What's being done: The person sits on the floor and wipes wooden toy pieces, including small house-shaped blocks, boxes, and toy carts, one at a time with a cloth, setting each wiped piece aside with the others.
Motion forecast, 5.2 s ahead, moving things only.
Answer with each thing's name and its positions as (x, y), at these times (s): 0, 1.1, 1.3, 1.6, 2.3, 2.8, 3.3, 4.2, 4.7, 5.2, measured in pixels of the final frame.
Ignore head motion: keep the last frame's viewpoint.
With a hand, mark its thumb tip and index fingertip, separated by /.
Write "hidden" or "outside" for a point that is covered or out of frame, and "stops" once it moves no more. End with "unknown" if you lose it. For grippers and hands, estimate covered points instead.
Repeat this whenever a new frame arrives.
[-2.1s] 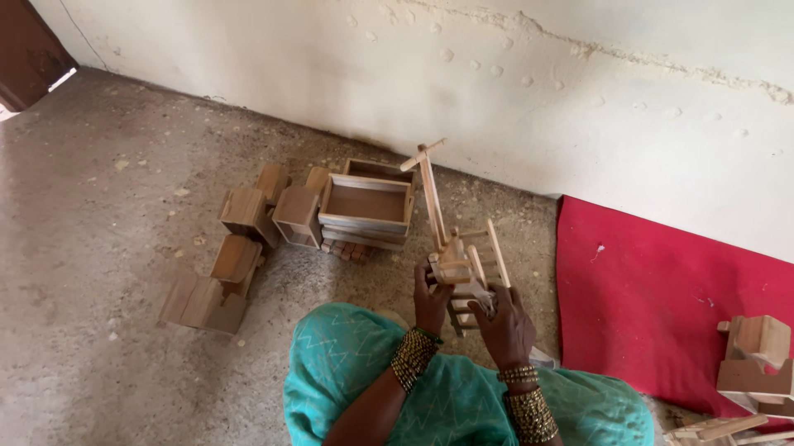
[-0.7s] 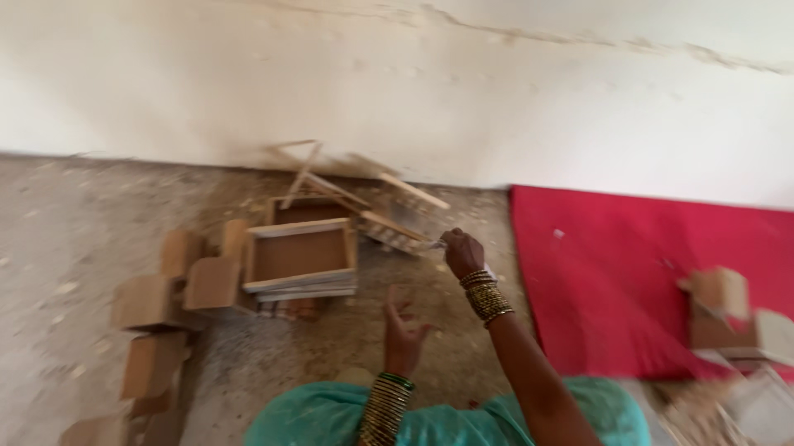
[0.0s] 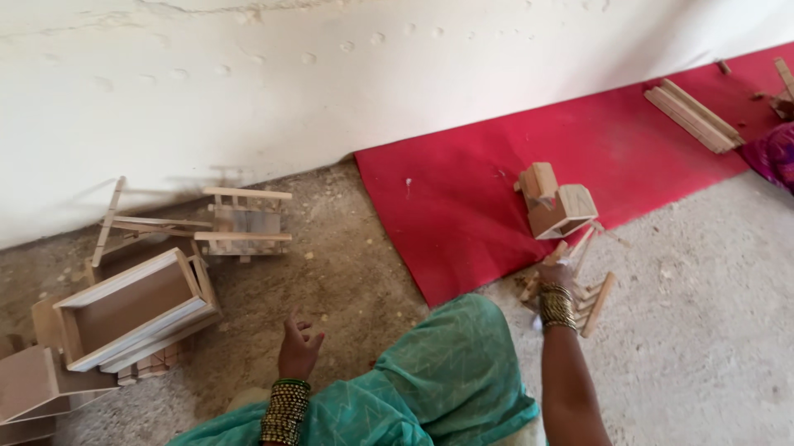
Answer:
wooden toy cart with slatted sides: (571, 295) (316, 288) (291, 289) (279, 297) (352, 317) (318, 300) (300, 298) (287, 301) (296, 284) (321, 286)
small grey-white cloth: (550, 268) (335, 289) (308, 289) (292, 315) (331, 158) (288, 266) (283, 281) (289, 284) (346, 320) (370, 284)
left hand: (323, 332)/(295, 308) (279, 314)/(299, 291) (252, 316)/(275, 293) (239, 317)/(279, 292) (323, 306)/(334, 294) (274, 312)/(291, 297) (249, 315)/(270, 295) (237, 326)/(266, 305) (257, 315)/(265, 292) (262, 307)/(285, 279)
right hand: (534, 257)/(556, 262) (327, 314)/(331, 311) (306, 306)/(304, 288) (286, 349)/(258, 328) (315, 172)/(339, 145) (298, 299)/(291, 270) (277, 334)/(276, 286) (283, 325)/(265, 302) (352, 299)/(338, 295) (357, 299)/(361, 275)

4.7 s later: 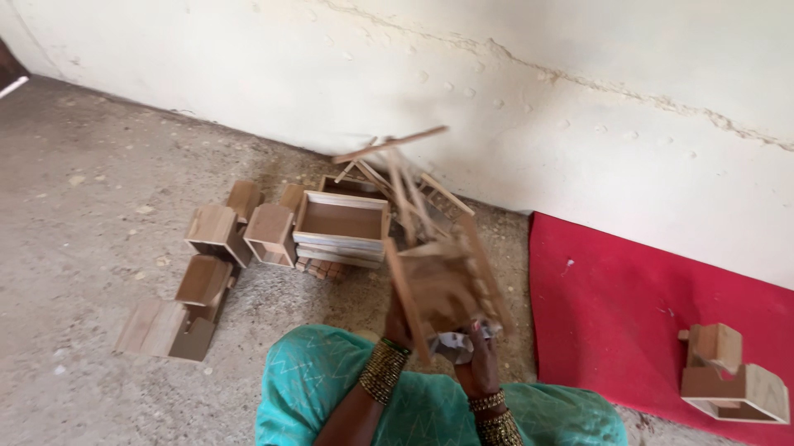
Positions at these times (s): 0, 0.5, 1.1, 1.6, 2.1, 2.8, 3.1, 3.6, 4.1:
wooden toy cart with slatted sides: (444, 285) (482, 297) (443, 293) (459, 331) (458, 314) (416, 266) (324, 244) (234, 319) (239, 325)
small grey-white cloth: (462, 342) (518, 325) (477, 338) (496, 305) (484, 301) (477, 327) (495, 323) (485, 324) (484, 325)
left hand: (397, 288)/(410, 276) (422, 283)/(445, 275) (393, 277)/(409, 289) (420, 291)/(429, 310) (412, 287)/(426, 312) (435, 291)/(420, 287) (349, 265)/(345, 264) (263, 313)/(252, 322) (275, 313)/(260, 310)
right hand: (479, 328)/(467, 318) (497, 329)/(514, 312) (485, 331)/(484, 305) (497, 293)/(516, 254) (500, 308)/(501, 287) (489, 315)/(487, 316) (503, 311)/(503, 314) (493, 315)/(496, 314) (491, 318)/(495, 320)

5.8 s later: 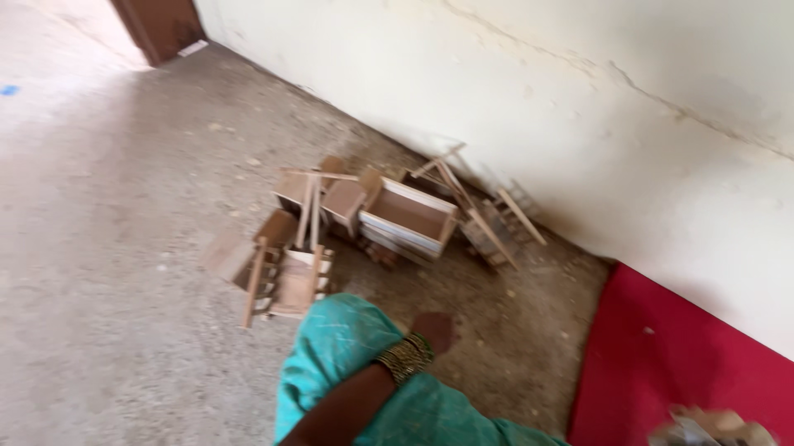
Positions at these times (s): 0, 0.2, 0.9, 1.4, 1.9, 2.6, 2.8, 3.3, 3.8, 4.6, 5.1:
house-shaped wooden toy cab: hidden (605, 371) (478, 332) (501, 307) (510, 309) (519, 321) (522, 326) (509, 330) (497, 340) (503, 339) (520, 331)
small grey-white cloth: hidden (589, 383) (475, 379) (533, 336) (534, 322) (510, 355) (517, 361) (514, 370) (513, 374) (505, 377) (503, 371)
left hand: (459, 335)/(453, 316) (461, 342)/(460, 322) (471, 340)/(482, 320) (523, 317)/(520, 306) (518, 336)/(516, 304) (525, 315)/(518, 279) (510, 321)/(501, 286) (484, 320)/(489, 322) (483, 316)/(490, 319) (475, 321)/(476, 317) (498, 344)/(480, 305)

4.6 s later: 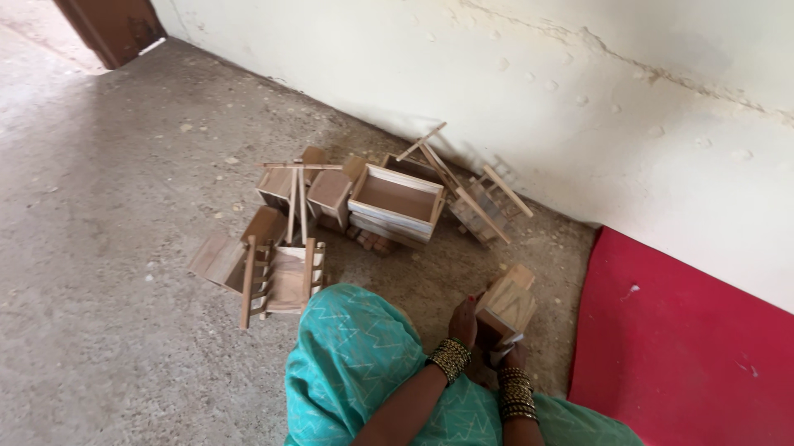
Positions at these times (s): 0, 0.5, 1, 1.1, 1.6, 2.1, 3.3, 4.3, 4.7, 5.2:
house-shaped wooden toy cab: (506, 310) (501, 300) (479, 297) (475, 296) (472, 293) (475, 297) (505, 320) (503, 316) (503, 314) (502, 321)
small grey-white cloth: (506, 347) (505, 342) (489, 334) (491, 335) (477, 313) (490, 312) (510, 306) (545, 315) (539, 316) (522, 337)
left hand: (473, 297)/(473, 293) (499, 316)/(477, 281) (467, 309)/(429, 278) (463, 307)/(426, 279) (464, 300)/(426, 277) (459, 302)/(434, 276) (493, 345)/(512, 334) (488, 346)/(508, 322) (504, 340)/(502, 300) (504, 326)/(496, 308)
right hand: (482, 335)/(498, 324) (505, 321)/(499, 326) (501, 322)/(503, 327) (508, 325)/(510, 325) (472, 324)/(487, 300) (486, 318)/(491, 308) (494, 317)/(497, 300) (557, 311)/(552, 323) (543, 325)/(543, 327) (529, 333)/(525, 327)

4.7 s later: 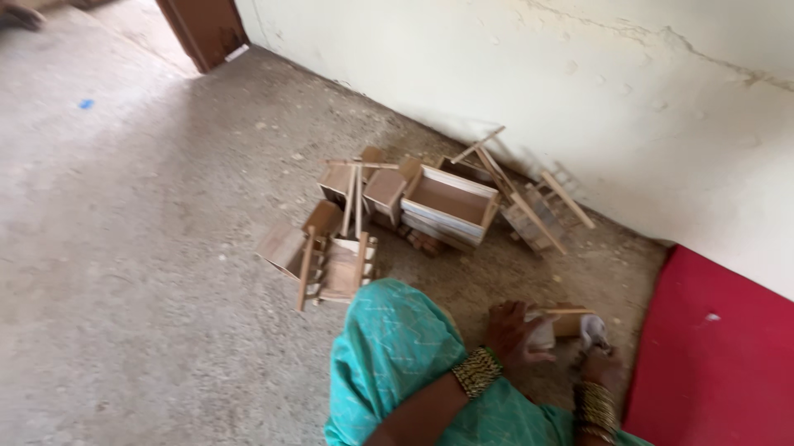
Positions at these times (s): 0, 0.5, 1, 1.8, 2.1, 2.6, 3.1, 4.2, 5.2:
wooden toy cart with slatted sides: (339, 266) (339, 266) (339, 266) (339, 266) (339, 266) (339, 266) (335, 268) (533, 299) (553, 345)
house-shaped wooden toy cab: (550, 327) (549, 335) (548, 320) (569, 330) (760, 373) outside outside outside outside
small grey-white cloth: (592, 334) (570, 355) (560, 385) (570, 384) (708, 403) (770, 435) (706, 419) (625, 379) (576, 353)
left hand: (549, 354)/(551, 312) (551, 340)/(543, 321) (541, 316)/(542, 313) (530, 329)/(536, 318) (499, 261)/(498, 250) (403, 218)/(366, 205) (383, 236)/(359, 229) (495, 268)/(510, 276) (554, 342)/(557, 343)
right hand: (595, 344)/(596, 347) (578, 351)/(575, 345) (567, 364)/(569, 359) (619, 362)/(612, 356) (767, 398)/(744, 400) outside (750, 411)/(744, 407) (663, 361)/(663, 351) (586, 344)/(580, 340)

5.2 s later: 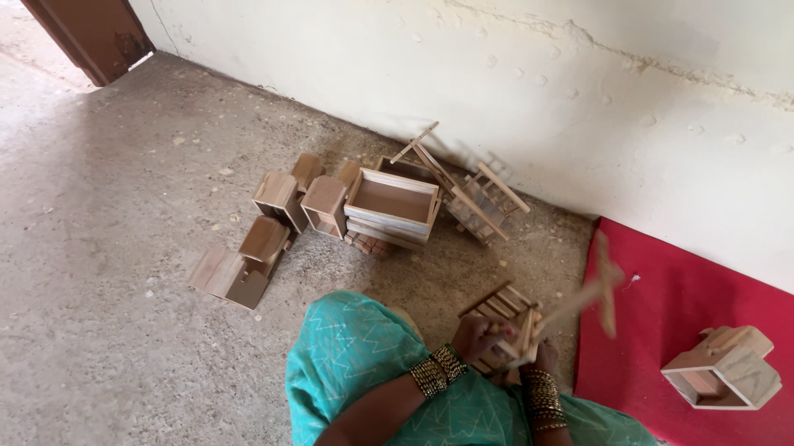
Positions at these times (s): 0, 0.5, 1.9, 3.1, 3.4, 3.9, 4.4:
wooden toy cart with slatted sides: (506, 330) (477, 311) (509, 306) (504, 294) (511, 298) (509, 300) (525, 301)
house-shaped wooden toy cab: (723, 369) (723, 369) (723, 369) (723, 369) (739, 371) (786, 398) outside
small grey-white cloth: (528, 332) (507, 325) (558, 327) (558, 345) (680, 386) (747, 421) (721, 434)
left hand: (507, 327)/(509, 327) (452, 279)/(463, 284) (485, 306)/(475, 290) (474, 306)/(460, 282) (480, 307)/(462, 284) (479, 306)/(456, 287) (491, 312)/(477, 288)
right hand: (536, 322)/(530, 319) (501, 331)/(496, 325) (539, 325)/(558, 322) (579, 336)/(580, 328) (741, 390)/(712, 385) outside (760, 412)/(753, 410)

